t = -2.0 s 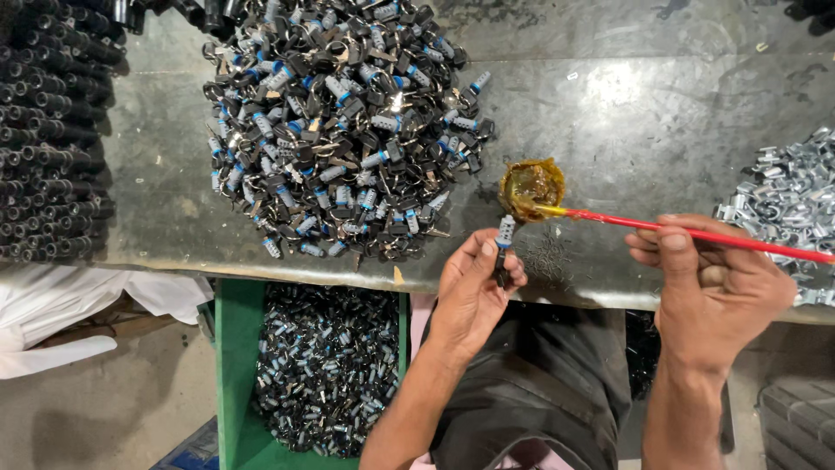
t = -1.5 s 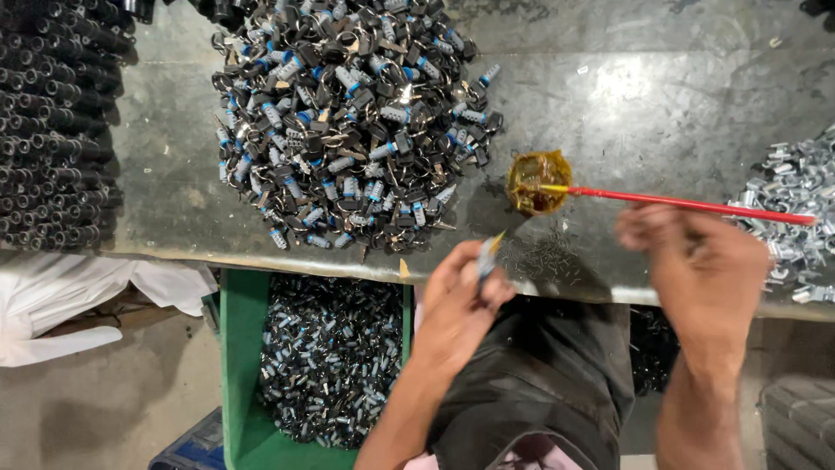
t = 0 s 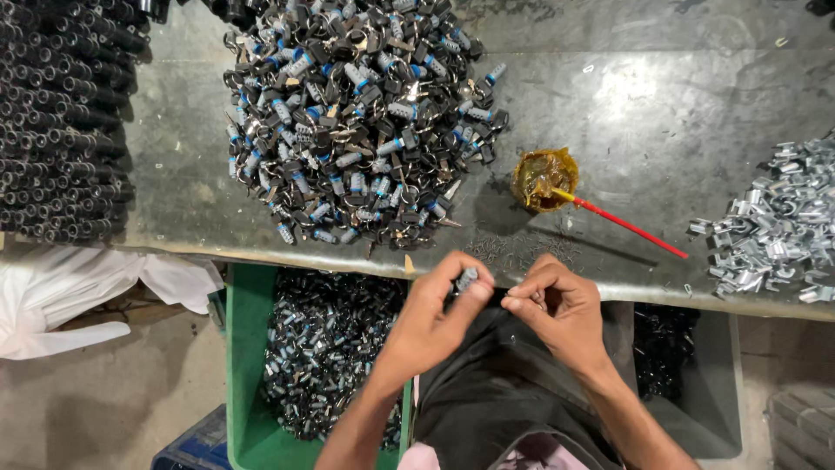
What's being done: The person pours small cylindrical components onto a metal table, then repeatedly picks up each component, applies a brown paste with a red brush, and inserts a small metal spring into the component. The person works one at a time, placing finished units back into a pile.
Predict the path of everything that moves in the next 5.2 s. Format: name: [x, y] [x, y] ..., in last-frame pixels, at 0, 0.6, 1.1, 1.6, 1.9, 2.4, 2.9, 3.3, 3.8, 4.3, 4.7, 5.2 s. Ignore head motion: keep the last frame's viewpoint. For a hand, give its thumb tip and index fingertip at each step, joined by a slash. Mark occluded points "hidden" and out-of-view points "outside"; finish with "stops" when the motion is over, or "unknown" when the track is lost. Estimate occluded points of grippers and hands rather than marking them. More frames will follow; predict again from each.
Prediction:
red paintbrush: [616, 222] [616, 222] [616, 222] [616, 222] [616, 222] [616, 222] [616, 222] [616, 222] [616, 222] [667, 232] [650, 244] [671, 228]
gray lock cylinder with keys: [466, 281] [482, 283] [468, 299] [474, 306] [456, 305] [485, 307] [499, 310] [502, 313] [512, 322] [498, 253] [499, 244] [499, 244]
left hand: [481, 287]/[484, 283] [493, 284]/[483, 284] [474, 309]/[483, 282] [473, 315]/[472, 288] [451, 306]/[456, 286] [475, 308]/[499, 281] [490, 315]/[502, 305] [496, 315]/[507, 303] [501, 317]/[522, 311] [483, 260]/[490, 249] [486, 251]/[491, 242] [486, 251]/[491, 243]
right hand: [506, 302]/[516, 295] [506, 297]/[509, 288] [514, 323]/[525, 315] [504, 325]/[498, 320] [517, 314]/[510, 311] [502, 322]/[512, 314] [512, 324]/[520, 313] [520, 324]/[528, 312] [524, 334]/[541, 295] [657, 226]/[666, 212] [646, 240]/[660, 234] [670, 232]/[678, 229]

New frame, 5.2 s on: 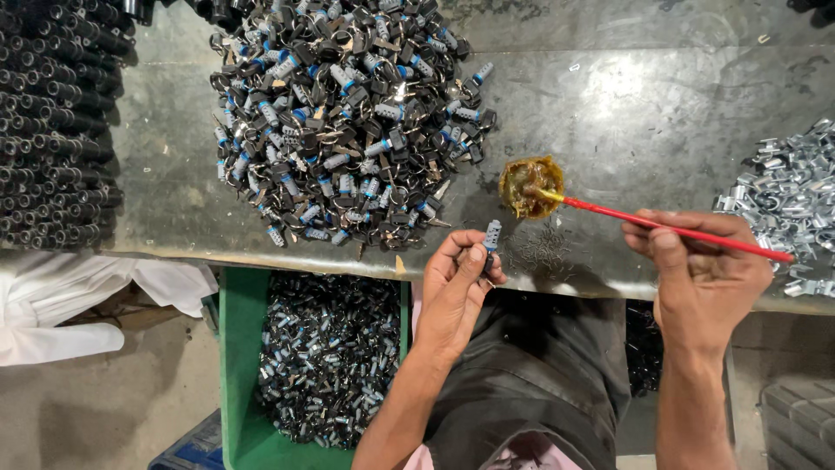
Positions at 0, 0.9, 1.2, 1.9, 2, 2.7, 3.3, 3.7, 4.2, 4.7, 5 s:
red paintbrush: [659, 225] [682, 203] [664, 205] [672, 219] [666, 236] [606, 208] [606, 208] [606, 208] [606, 208] [645, 203] [656, 234]
gray lock cylinder with keys: [491, 243] [484, 233] [489, 230] [491, 231] [493, 231] [388, 359] hidden hidden hidden hidden hidden
gray lock cylinder with keys: hidden hidden hidden hidden hidden hidden hidden [473, 284] [492, 292] [493, 243] [500, 222]
left hand: [478, 250]/[483, 242] [472, 241]/[479, 232] [477, 238]/[483, 228] [478, 240]/[485, 230] [482, 238]/[489, 230] [382, 335]/[393, 336] [427, 207]/[430, 194] [465, 290]/[474, 276] [478, 299]/[490, 289] [478, 249]/[487, 239] [480, 226]/[493, 220]
right hand: [659, 228]/[666, 225] [694, 200]/[709, 197] [687, 207]/[700, 202] [711, 224]/[710, 229] [711, 237]/[708, 244] [540, 301]/[535, 280] [450, 284]/[450, 269] [490, 298]/[498, 290] [507, 305]/[512, 294] [668, 217]/[657, 202] [679, 234]/[668, 236]

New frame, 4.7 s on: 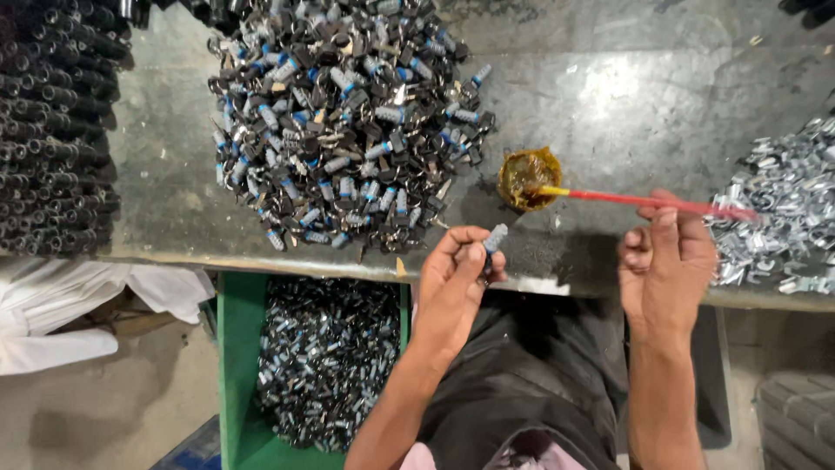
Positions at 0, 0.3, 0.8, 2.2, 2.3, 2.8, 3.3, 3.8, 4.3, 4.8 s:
red paintbrush: [642, 202] [654, 233] [596, 205] [596, 205] [596, 205] [596, 205] [651, 220] [628, 206] [589, 203] [589, 203]
gray lock cylinder with keys: [492, 244] [499, 222] hidden hidden hidden hidden hidden hidden hidden hidden
gray lock cylinder with keys: hidden hidden hidden [479, 294] [482, 296] [495, 305] [493, 221] [438, 278] hidden hidden
left hand: [477, 250]/[486, 240] [479, 227]/[492, 221] [344, 270]/[338, 289] [473, 304]/[481, 288] [474, 304]/[484, 289] [485, 309]/[501, 296] [480, 227]/[489, 221] [437, 278]/[452, 264] [426, 225]/[413, 219] [438, 290]/[442, 272]
right hand: [664, 216]/[653, 201] [676, 233]/[665, 234] [532, 290]/[526, 274] [493, 304]/[500, 293] [497, 304]/[503, 294] [503, 313]/[520, 287] [664, 220]/[657, 215] [622, 224]/[608, 225] [449, 280]/[446, 251] [485, 292]/[487, 284]

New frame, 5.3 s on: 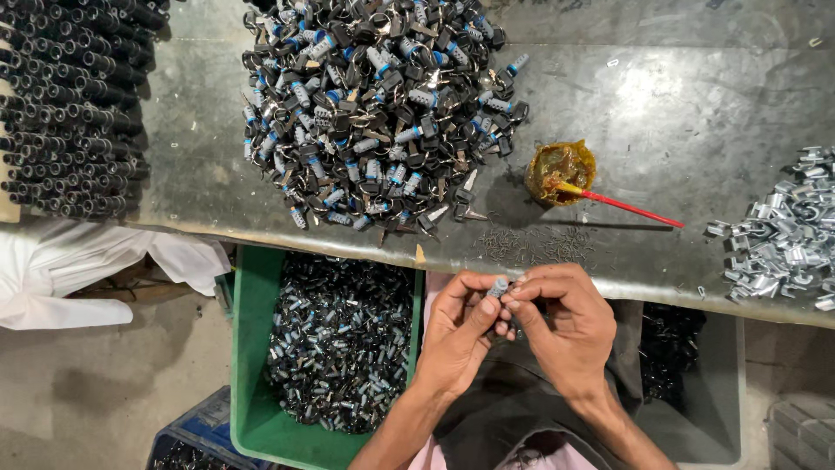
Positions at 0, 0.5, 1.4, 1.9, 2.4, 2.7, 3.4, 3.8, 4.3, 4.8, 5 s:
gray lock cylinder with keys: hidden hidden hidden hidden hidden [406, 180] [417, 173] [345, 136] [492, 292] [509, 299] [507, 287]
left hand: [490, 303]/[495, 287] [488, 287]/[498, 273] [392, 284]/[385, 280] [423, 186]/[412, 180] [398, 159]/[389, 158] [398, 190]/[394, 171] [427, 177]/[412, 165] [356, 150]/[339, 133] [482, 293]/[493, 277] [498, 300]/[513, 291] [495, 298]/[509, 280]
right hand: [515, 300]/[522, 292] [662, 240]/[612, 232] [585, 276]/[577, 261] [469, 266]/[473, 242] [463, 279]/[463, 266] [472, 262]/[468, 249] [496, 297]/[504, 292] [507, 304]/[511, 296] [511, 307]/[523, 298] [520, 314]/[539, 286] [629, 277]/[598, 229]

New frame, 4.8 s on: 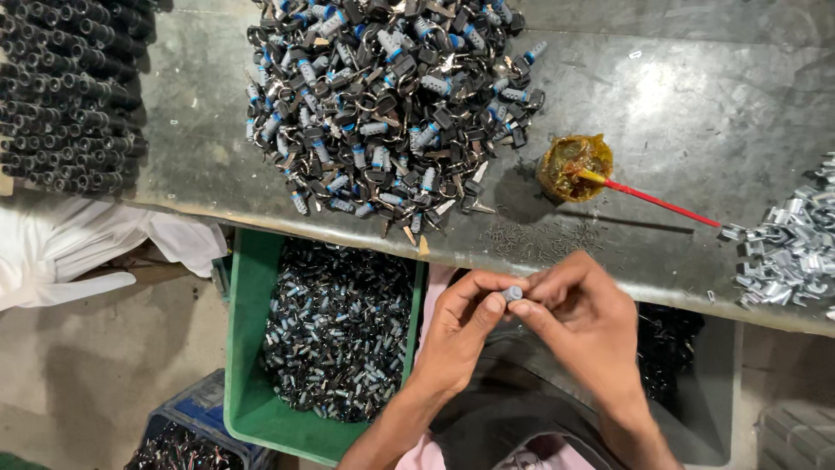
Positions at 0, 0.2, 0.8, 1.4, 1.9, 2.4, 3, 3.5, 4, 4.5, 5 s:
red paintbrush: [645, 197] [645, 197] [692, 239] [635, 187] [635, 187] [635, 187] [635, 187] [635, 187] [635, 187] [705, 228] [707, 243]
gray lock cylinder with keys: [511, 295] [511, 284] [528, 213] [415, 316] hidden hidden hidden hidden hidden hidden hidden
gray lock cylinder with keys: hidden hidden hidden hidden hidden [362, 189] [521, 284] [527, 289] [528, 300] [515, 227] [531, 213]
left hand: [501, 297]/[516, 287] [498, 294]/[512, 276] [507, 216]/[520, 213] [416, 301]/[425, 298] [418, 154]/[407, 135] [380, 186]/[379, 177] [511, 278]/[534, 274] [509, 282]/[533, 278] [511, 287]/[539, 294] [501, 232]/[510, 222] [514, 217]/[528, 209]
right hand: [522, 311]/[543, 284] [636, 279]/[607, 228] [733, 252]/[719, 249] [654, 256]/[655, 235] [611, 191]/[633, 149] [599, 295]/[636, 235] [562, 307]/[573, 300] [536, 302]/[546, 291] [540, 313]/[560, 288] [696, 222]/[698, 214] [708, 245]/[699, 246]

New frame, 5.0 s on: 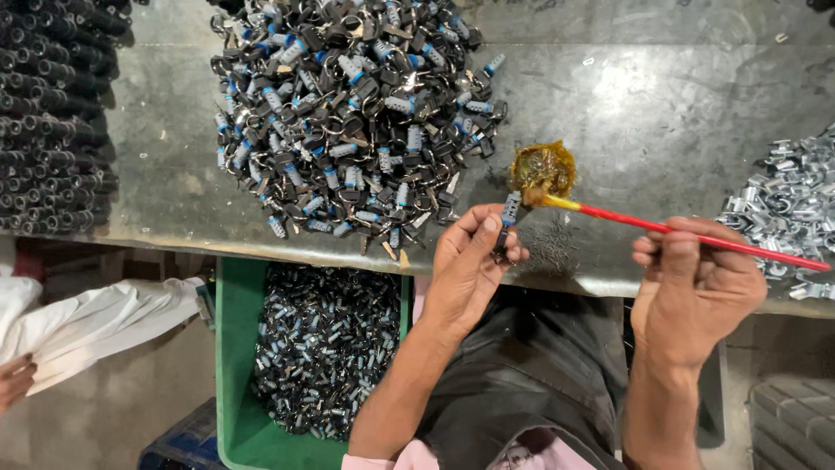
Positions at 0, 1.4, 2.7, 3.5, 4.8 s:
red paintbrush: [675, 232] [605, 188] [605, 188] [682, 229] [622, 200]
gray lock cylinder with keys: hidden [346, 158] [519, 308] [512, 225] hidden
left hand: [491, 222]/[504, 213] [364, 157]/[361, 153] [500, 306]/[515, 294] [492, 229]/[507, 220] [471, 301]/[471, 282]
right hand: [676, 234]/[668, 236] [635, 305]/[633, 290] [537, 312]/[559, 266] [696, 231]/[687, 231] [513, 293]/[512, 284]

